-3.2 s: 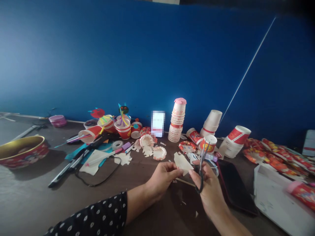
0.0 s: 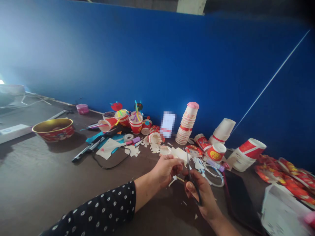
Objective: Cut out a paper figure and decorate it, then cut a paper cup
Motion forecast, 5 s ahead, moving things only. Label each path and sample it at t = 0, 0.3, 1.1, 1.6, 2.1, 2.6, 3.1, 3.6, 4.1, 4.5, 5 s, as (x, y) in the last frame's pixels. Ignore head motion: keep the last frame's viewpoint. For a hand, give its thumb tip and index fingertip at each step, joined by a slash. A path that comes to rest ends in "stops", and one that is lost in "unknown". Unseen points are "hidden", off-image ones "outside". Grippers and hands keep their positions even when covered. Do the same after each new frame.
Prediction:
left hand: (185, 161)/(181, 165) (185, 161)/(182, 164) (185, 161)/(183, 163) (187, 162)/(184, 165) (186, 161)/(183, 163) (184, 161)/(180, 163) (182, 160)/(182, 160) (182, 160)/(181, 160) (183, 159)/(182, 159) (179, 151)/(174, 153) (179, 155)/(174, 153)
right hand: (187, 182)/(183, 178) (187, 181)/(184, 178) (186, 181)/(184, 176) (187, 181)/(185, 175) (188, 180)/(186, 177) (186, 182)/(186, 179) (184, 184)/(184, 181) (181, 186)/(184, 182) (181, 184)/(185, 182) (181, 183)/(183, 182) (186, 184)/(186, 181)

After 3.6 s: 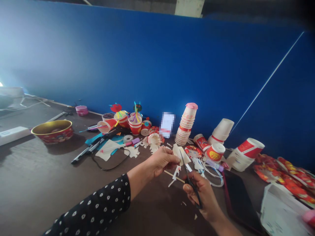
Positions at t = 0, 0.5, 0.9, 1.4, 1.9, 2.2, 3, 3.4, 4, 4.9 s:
black-handled scissors: (188, 175) (187, 174) (187, 175) (190, 175) (194, 174) (194, 174) (195, 176) (195, 179) (195, 179) (194, 174)
white paper figure cutout: (181, 155) (181, 155) (181, 155) (183, 157) (185, 159) (185, 160) (187, 165) (189, 167) (190, 166) (185, 162)
left hand: (181, 161)/(180, 160) (182, 160)/(181, 159) (179, 152)/(173, 153) (178, 155)/(173, 154) (182, 160)/(176, 158) (185, 160)/(182, 158) (187, 163)/(181, 162) (188, 164)/(182, 163) (189, 164)/(181, 164) (183, 161)/(179, 159)
right hand: (180, 186)/(183, 182) (180, 184)/(184, 182) (181, 183)/(183, 182) (185, 184)/(185, 181) (193, 183)/(190, 180) (194, 184)/(190, 181) (193, 183)/(189, 182) (193, 184)/(190, 181) (191, 182)/(191, 180) (190, 179)/(189, 179)

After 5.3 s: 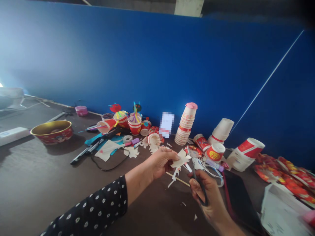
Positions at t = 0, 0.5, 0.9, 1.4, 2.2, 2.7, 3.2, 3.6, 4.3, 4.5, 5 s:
black-handled scissors: (194, 173) (197, 172) (199, 173) (200, 174) (190, 177) (191, 177) (193, 176) (193, 176) (191, 176) (190, 176) (189, 178)
white paper figure cutout: (181, 161) (180, 174) (184, 174) (185, 163) (179, 151) (181, 153) (181, 154) (181, 153) stops
left hand: (179, 159)/(176, 157) (181, 169)/(181, 168) (188, 167)/(185, 169) (192, 170)/(189, 170) (185, 159)/(181, 159) (188, 162)/(183, 163) (188, 162)/(183, 163) (188, 162)/(182, 163) (185, 162)/(182, 159) (183, 163)/(182, 157) (179, 163)/(176, 155)
right hand: (189, 178)/(189, 180) (192, 175)/(189, 174) (190, 174)/(190, 178) (193, 174)/(192, 177) (182, 185)/(183, 182) (185, 184)/(184, 182) (188, 184)/(186, 182) (188, 183)/(185, 183) (186, 184)/(186, 187) (186, 184)/(186, 188) (183, 187)/(185, 192)

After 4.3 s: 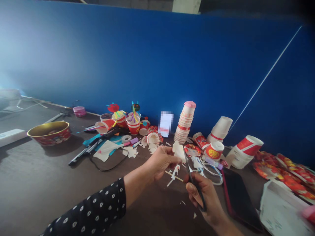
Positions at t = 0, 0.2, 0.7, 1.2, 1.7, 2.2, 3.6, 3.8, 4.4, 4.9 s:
black-handled scissors: (190, 175) (189, 175) (188, 177) (186, 178) (185, 180) (184, 180) (190, 176) stops
left hand: (183, 161)/(181, 158) (182, 162)/(181, 156) (178, 162)/(175, 154) (176, 163)/(175, 154) (176, 165)/(176, 153) (176, 164)/(177, 153) (183, 164)/(178, 151) (184, 163)/(181, 149) (182, 155)/(176, 151) (183, 157)/(176, 156)
right hand: (185, 183)/(185, 186) (185, 183)/(185, 187) (182, 186)/(184, 190) (180, 189)/(182, 193) (178, 193)/(182, 195) (177, 192)/(182, 194) (189, 189)/(186, 188) (191, 188)/(186, 187) stops

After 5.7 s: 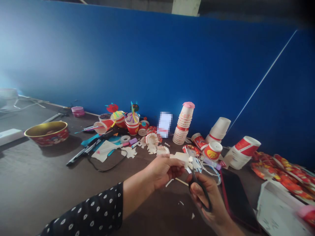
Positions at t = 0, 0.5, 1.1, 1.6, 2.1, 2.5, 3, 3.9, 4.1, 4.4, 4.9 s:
black-handled scissors: (193, 176) (193, 177) (193, 176) (192, 175) (191, 175) (190, 175) (188, 176) (186, 179) stops
white paper figure cutout: (182, 159) (185, 161) (182, 159) (180, 157) (178, 153) (176, 150) (175, 151) stops
left hand: (184, 162)/(182, 161) (187, 166)/(184, 165) (184, 163)/(181, 163) (183, 161)/(177, 161) (178, 156)/(172, 155) (176, 154)/(170, 153) (173, 154)/(169, 153) stops
right hand: (191, 183)/(187, 185) (188, 183)/(186, 184) (187, 182)/(186, 185) (186, 182)/(187, 186) (185, 183)/(187, 188) (183, 183)/(186, 189) (181, 187)/(184, 192) (181, 188)/(184, 194) (180, 190)/(184, 195) stops

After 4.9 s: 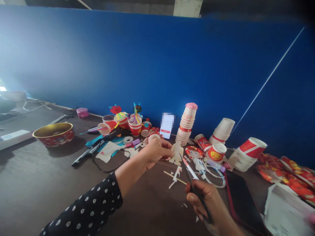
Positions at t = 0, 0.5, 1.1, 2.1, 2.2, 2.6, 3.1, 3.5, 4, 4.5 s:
white paper figure cutout: (177, 154) (179, 157) (180, 158) (181, 157) (181, 157) (181, 159) (184, 164) (186, 164) (187, 164) (187, 168)
left hand: (175, 155)/(173, 153) (177, 159)/(175, 158) (178, 161)/(176, 160) (179, 160)/(174, 158) (180, 160)/(174, 158) (181, 155)/(177, 155) (183, 160)/(179, 159) stops
right hand: (185, 193)/(187, 197) (188, 192)/(187, 195) (189, 192)/(188, 195) (185, 191)/(187, 196) (186, 191)/(188, 195) (186, 190)/(189, 195) (189, 191)/(190, 195) (194, 192)/(190, 193) stops

